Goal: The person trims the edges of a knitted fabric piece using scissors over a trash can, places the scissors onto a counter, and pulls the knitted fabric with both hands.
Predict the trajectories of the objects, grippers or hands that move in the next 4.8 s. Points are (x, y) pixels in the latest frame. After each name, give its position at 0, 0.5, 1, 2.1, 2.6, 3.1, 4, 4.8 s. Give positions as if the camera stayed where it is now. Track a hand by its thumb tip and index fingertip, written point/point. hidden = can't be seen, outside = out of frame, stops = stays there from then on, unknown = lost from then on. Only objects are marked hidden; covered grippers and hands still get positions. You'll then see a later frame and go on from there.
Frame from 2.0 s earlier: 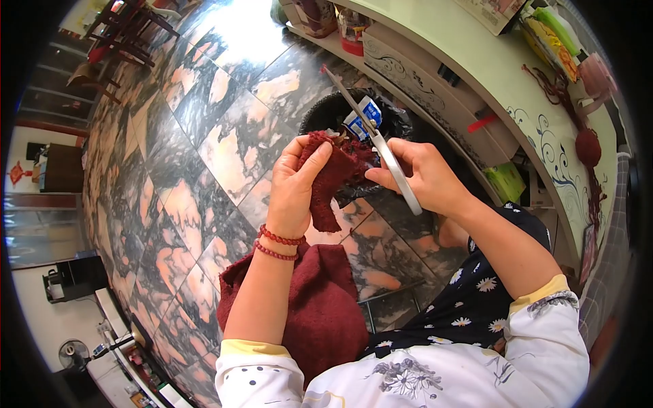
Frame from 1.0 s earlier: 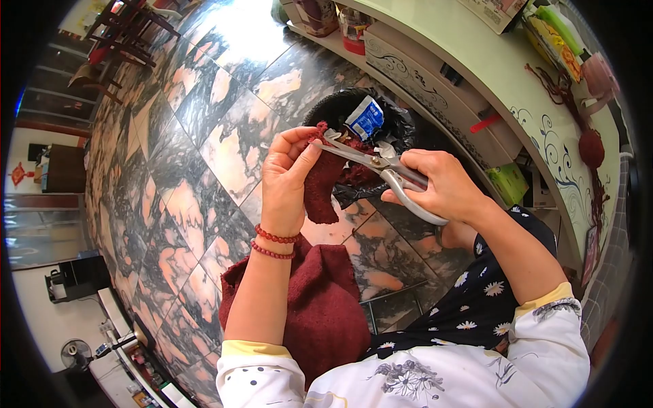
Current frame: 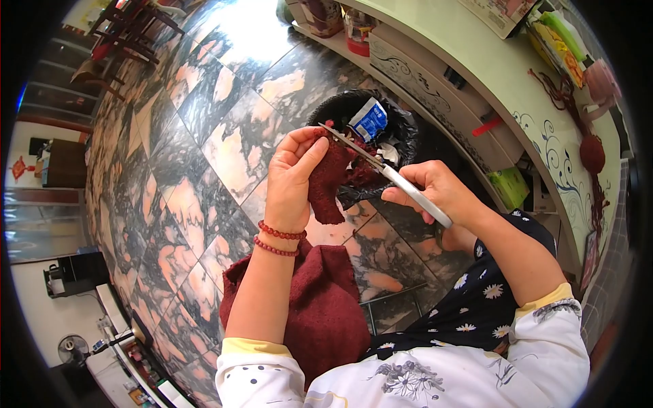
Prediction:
silver scissors: (385, 169) (402, 132) (379, 112) (371, 116) (379, 102) (368, 113) (371, 111) (367, 121)
small maroon knitted fabric piece: (326, 180) (332, 181) (356, 187) (349, 191) (347, 191) (347, 192) (347, 193) (335, 180)
left hand: (321, 142)/(321, 130) (333, 147)/(334, 138) (366, 164)/(360, 143) (358, 169)/(351, 150) (355, 168)/(348, 152) (354, 168)/(347, 153) (355, 169)/(350, 152) (324, 150)/(323, 152)
right hand: (382, 197)/(401, 206) (391, 172)/(402, 169) (377, 158)/(380, 148) (369, 159)/(376, 153) (373, 155)/(382, 145) (370, 161)/(377, 151) (375, 154)/(379, 143) (359, 178)/(366, 164)

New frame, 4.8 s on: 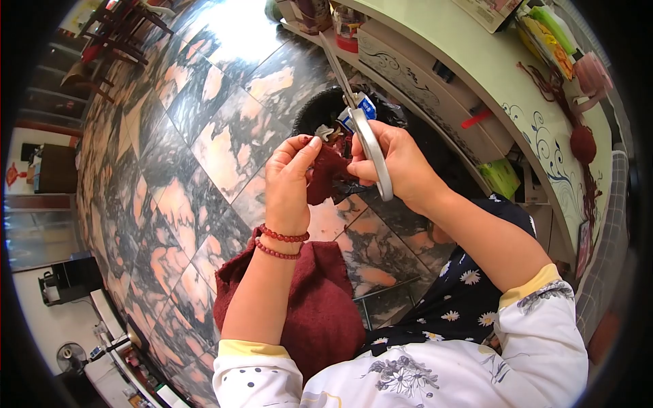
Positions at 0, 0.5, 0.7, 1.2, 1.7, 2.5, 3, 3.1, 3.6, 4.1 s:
silver scissors: (356, 112) (363, 96) (360, 99) (359, 103) (384, 69) (360, 102) (370, 86) (354, 96) (360, 89) (368, 82)
small maroon knitted fabric piece: (325, 171) (332, 176) (340, 182) (348, 182) (344, 163) (336, 174) (332, 178) (335, 180) (339, 177) (323, 187)
left hand: (314, 142)/(313, 144) (334, 147)/(330, 143) (340, 150)/(337, 145) (351, 164)/(353, 161) (325, 154)/(326, 151) (320, 147)/(317, 148) (314, 148)/(314, 146) (318, 147)/(315, 147) (325, 150)/(321, 150) (304, 155)/(304, 153)
right hand: (349, 169)/(356, 154) (350, 151)/(358, 142) (352, 153)/(359, 143) (364, 139)/(377, 130) (367, 115)/(377, 112) (349, 161)/(354, 148) (352, 139)/(361, 132) (344, 149)/(353, 142) (359, 136)/(365, 123) (348, 131)/(359, 127)

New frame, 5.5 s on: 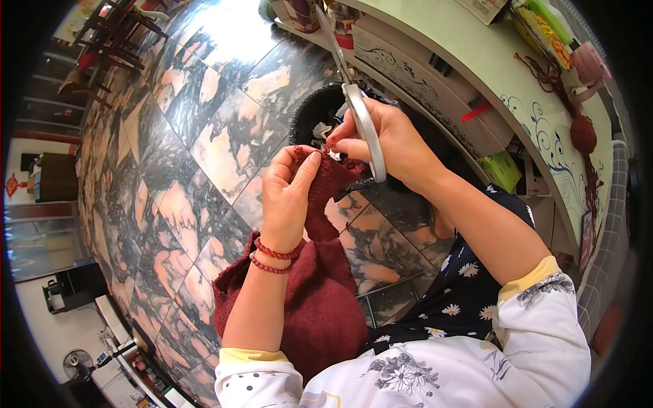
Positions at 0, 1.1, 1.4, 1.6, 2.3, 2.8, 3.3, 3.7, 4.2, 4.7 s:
silver scissors: (350, 90) (360, 94) (361, 86) (360, 85) (357, 93) (368, 89) (366, 139) (380, 148) (385, 153) (378, 155)
small maroon knitted fabric piece: (326, 186) (337, 182) (339, 190) (336, 186) (344, 179) (348, 202) (293, 180) (288, 176) (298, 174) (294, 177)
left hand: (315, 156)/(318, 154) (318, 149)/(321, 147) (345, 169)/(345, 160) (331, 165)/(333, 158) (342, 169)/(344, 162) (351, 169)/(353, 157) (282, 151)/(289, 146) (276, 146)/(283, 140) (288, 144)/(295, 139) (283, 145)/(291, 141)
right hand: (336, 148)/(343, 133) (343, 153)/(347, 143) (345, 144)/(354, 134) (346, 142)/(356, 134) (348, 156)/(354, 139) (348, 150)/(358, 136) (369, 176)/(382, 162) (391, 190)/(405, 156) (392, 187)/(414, 163) (386, 185)/(409, 162)

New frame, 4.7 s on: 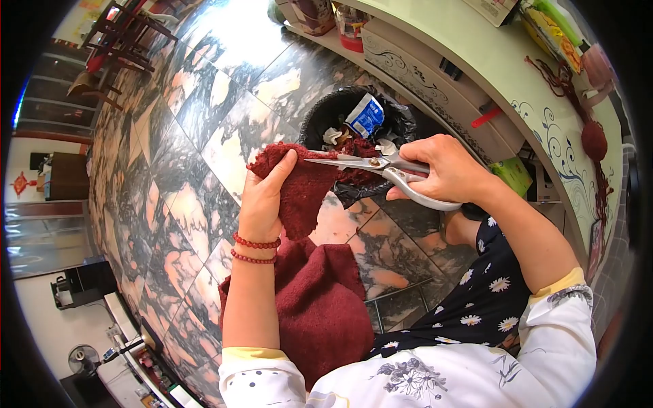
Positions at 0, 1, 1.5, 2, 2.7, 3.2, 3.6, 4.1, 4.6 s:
small maroon knitted fabric piece: (301, 188) (296, 186) (307, 183) (314, 183) (311, 185) (314, 186) (329, 188) (322, 186) (321, 184)
left hand: (289, 156)/(297, 151) (284, 154)/(290, 149) (296, 152)/(301, 146) (303, 154)/(311, 148) (300, 154)/(307, 148) (308, 160)/(314, 152) (328, 164)/(333, 156) (320, 164)/(326, 153) (319, 159)/(326, 151)
right hand: (394, 197)/(418, 173) (390, 197)/(419, 173) (393, 202)/(424, 175) (390, 199)/(418, 179) (384, 204)/(415, 195) (390, 204)/(414, 188) (394, 202)/(422, 178) (395, 198)/(419, 182) (398, 197)/(428, 175)

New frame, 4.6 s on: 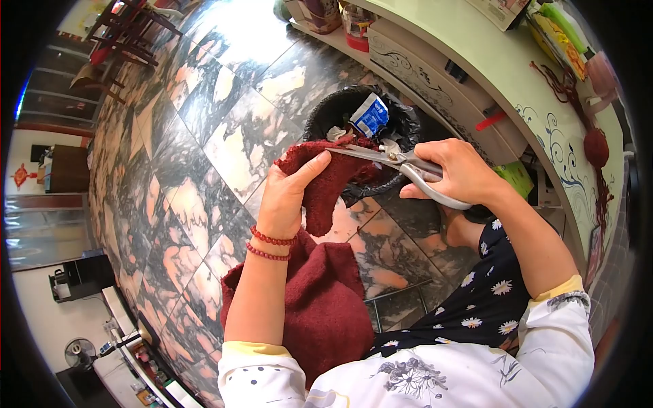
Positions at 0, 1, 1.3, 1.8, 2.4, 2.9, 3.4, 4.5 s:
silver scissors: (400, 161) (400, 166) (401, 163) (402, 165) (399, 167) (405, 160) (407, 162) (412, 155)
small maroon knitted fabric piece: (326, 182) (335, 185) (332, 179) (341, 181) (329, 181) (333, 175) (342, 175) (347, 174)
left hand: (326, 157)/(332, 148) (338, 162)/(342, 153) (333, 157)/(337, 150) (339, 159)/(342, 150) (327, 158)/(331, 151) (332, 154)/(336, 146) (340, 157)/(344, 148) (346, 154)/(351, 149)
right hand: (403, 196)/(433, 175) (401, 200)/(428, 182) (406, 197)/(430, 178) (405, 200)/(430, 179) (402, 200)/(427, 184) (410, 193)/(440, 174) (409, 195)/(441, 177) (415, 188)/(438, 158)

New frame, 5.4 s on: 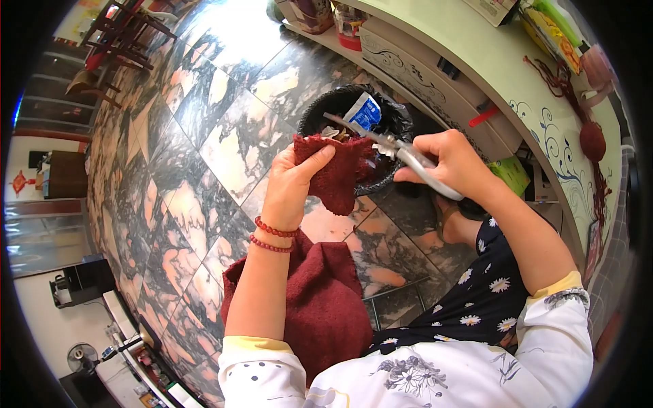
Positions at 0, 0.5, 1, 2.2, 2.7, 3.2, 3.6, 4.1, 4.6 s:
silver scissors: (396, 147) (450, 82) (501, 72) (503, 82) stops
small maroon knitted fabric piece: (334, 171) (342, 170) (337, 163) (329, 203) (362, 206) (369, 197) (372, 198) (372, 192) (390, 172)
left hand: (329, 150)/(334, 144) (328, 140)/(331, 136) (315, 135)/(316, 128) (309, 185)/(313, 170) (336, 192)/(345, 182) (343, 196)/(338, 191) (348, 201)/(338, 197) (322, 192)/(316, 191) (284, 183)/(281, 179)
right hand: (398, 180)/(426, 169) (451, 107)/(477, 98) (488, 89)/(497, 76) (344, 190)/(335, 165) (346, 185)/(352, 180) (358, 177)/(353, 169) (360, 168)/(354, 162) (366, 158)/(359, 155) (383, 144)/(377, 140)

